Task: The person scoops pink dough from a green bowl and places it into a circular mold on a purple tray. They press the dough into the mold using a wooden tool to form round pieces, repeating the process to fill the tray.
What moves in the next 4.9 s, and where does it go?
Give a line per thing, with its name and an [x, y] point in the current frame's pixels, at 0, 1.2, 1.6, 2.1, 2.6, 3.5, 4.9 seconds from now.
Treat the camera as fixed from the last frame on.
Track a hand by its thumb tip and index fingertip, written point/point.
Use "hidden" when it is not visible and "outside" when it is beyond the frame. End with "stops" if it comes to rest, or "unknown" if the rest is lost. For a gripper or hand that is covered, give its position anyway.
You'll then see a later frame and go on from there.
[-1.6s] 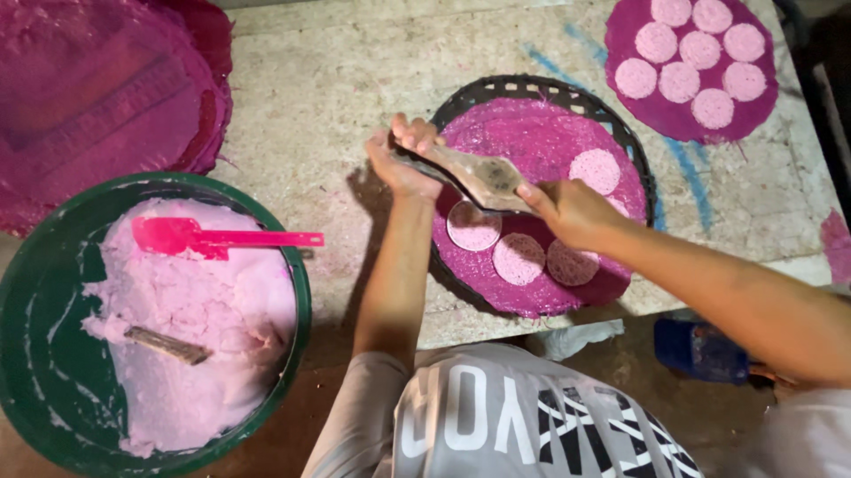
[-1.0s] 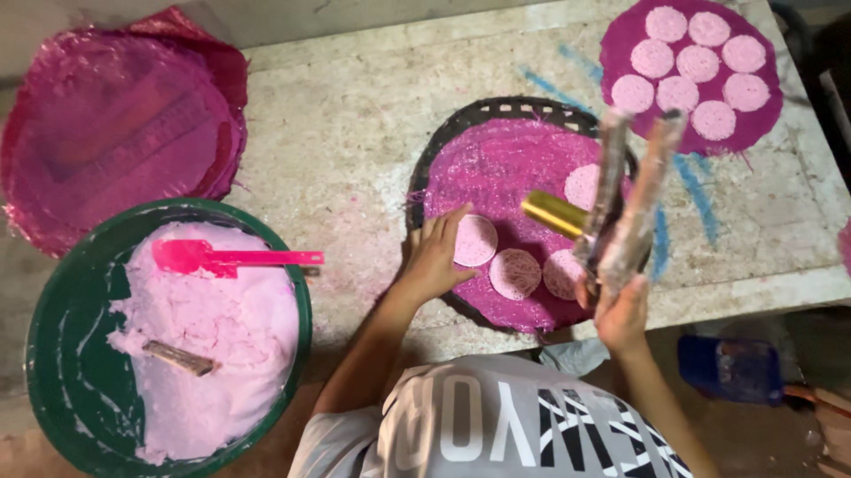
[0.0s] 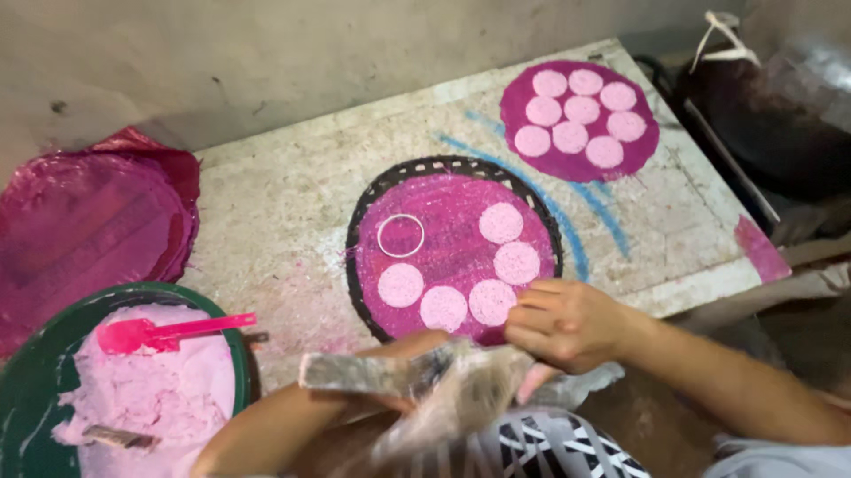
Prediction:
wooden dough press with brass barrel: [439, 382] outside outside outside outside outside outside
flat dough scraper stick: [120, 437] [120, 437] [53, 387] [61, 398] [19, 403] outside [1, 440]
left hand: [457, 401]/[468, 375] outside outside outside outside outside outside
right hand: [521, 399]/[526, 336] [31, 434]/outside [53, 369]/[61, 370] [71, 398]/[70, 401] [38, 381]/[27, 381] outside [30, 432]/outside

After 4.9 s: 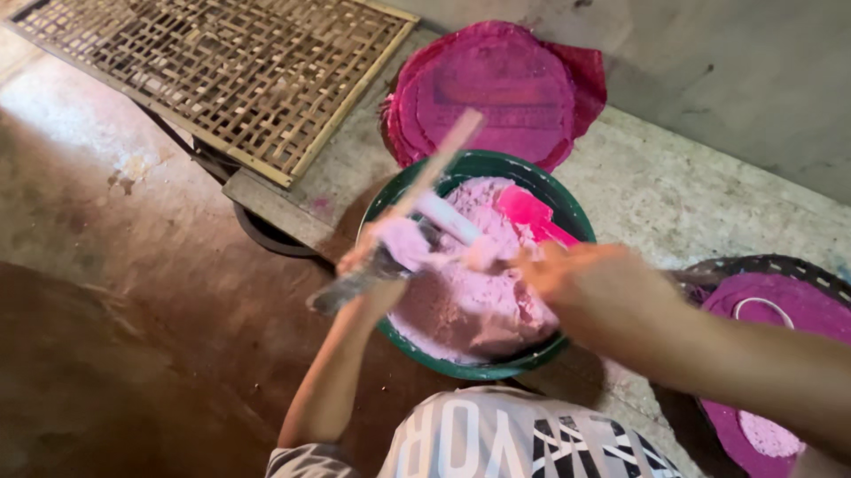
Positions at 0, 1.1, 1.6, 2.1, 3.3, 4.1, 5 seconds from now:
wooden dough press with brass barrel: [399, 236] [321, 175] [659, 359] outside outside outside [811, 347]
flat dough scraper stick: [485, 258] [473, 300] [458, 309] [444, 318] stops
black round tray with purple liner: [771, 365] [771, 365] [771, 365] [771, 365] [794, 397] [780, 402] [780, 402]
left hand: [409, 259]/[394, 217] [355, 206]/[334, 192] [594, 398]/[618, 352] outside [714, 382]/[747, 354] [804, 257]/outside [725, 254]/[738, 254]
right hand: [556, 288]/[528, 259] [497, 320]/[475, 302] [803, 356]/[732, 246] outside outside outside/[849, 468] outside

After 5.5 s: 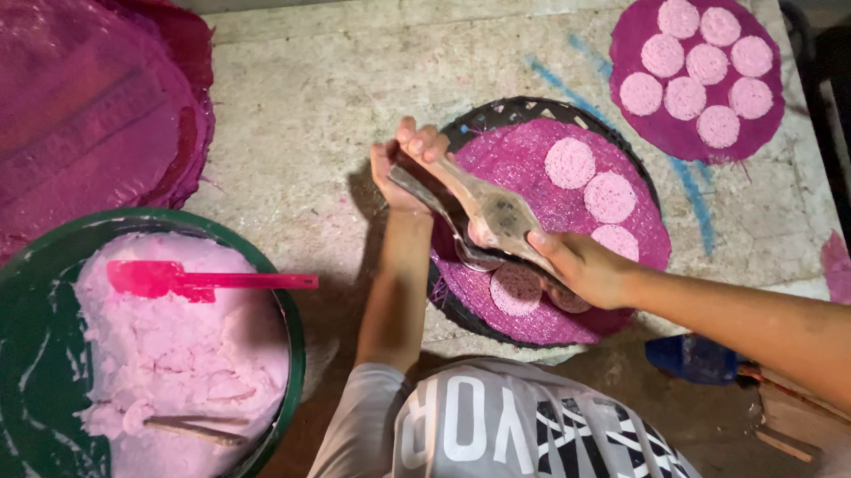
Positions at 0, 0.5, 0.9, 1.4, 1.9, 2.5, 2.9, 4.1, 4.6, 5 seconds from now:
wooden dough press with brass barrel: [492, 219] [506, 215] [511, 244] [664, 248] [777, 304] [628, 254] [590, 241] [588, 221] [620, 235] [755, 284]
white ring mold: [479, 247] [479, 247] [479, 247] [501, 263] [577, 243] [573, 257] [573, 257] [573, 257] [573, 257] [581, 240]
left hand: [382, 147]/[401, 146] [399, 142]/[418, 137] [414, 153]/[463, 161] [485, 280]/[492, 210] [554, 273]/[577, 195] [522, 157]/[568, 171] [484, 162]/[509, 174] [495, 143]/[515, 157] [551, 206]/[566, 183] [589, 275]/[589, 197]
right hand: [537, 234]/[542, 279] [556, 225]/[560, 273] [560, 270]/[537, 292] [692, 309]/[627, 276] [793, 380]/[727, 313] [673, 260]/[651, 307] [637, 251]/[639, 303] [640, 229]/[642, 260] [691, 277]/[641, 280] [789, 337]/[703, 326]

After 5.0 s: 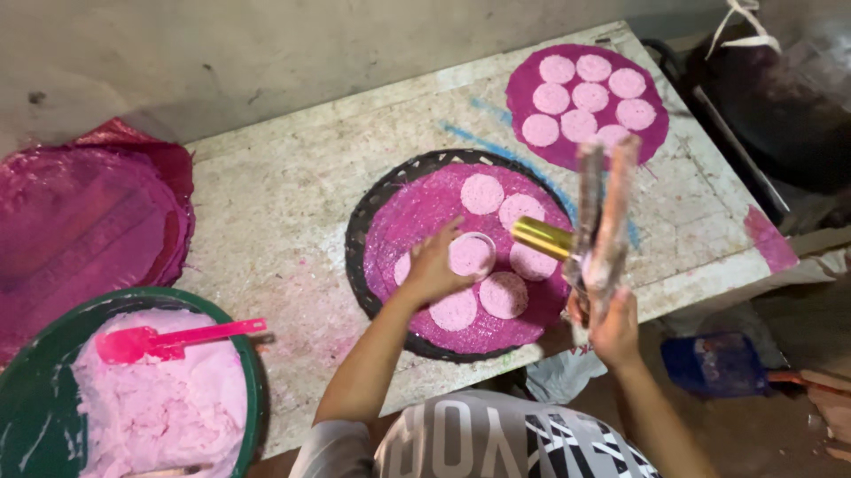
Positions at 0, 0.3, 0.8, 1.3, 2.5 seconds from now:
wooden dough press with brass barrel: [594, 250] [637, 258] [479, 444] outside outside
white ring mold: [472, 254] [446, 217] [425, 218] [425, 218] hidden
flat dough scraper stick: [168, 471] [168, 471] [168, 471] [168, 471] [75, 435]
left hand: [476, 278]/[456, 213] [466, 247]/[438, 174] [490, 429]/[509, 415] outside outside
right hand: [627, 286]/[577, 301] [656, 302]/[604, 306] [552, 458]/[545, 381] outside [42, 471]/outside

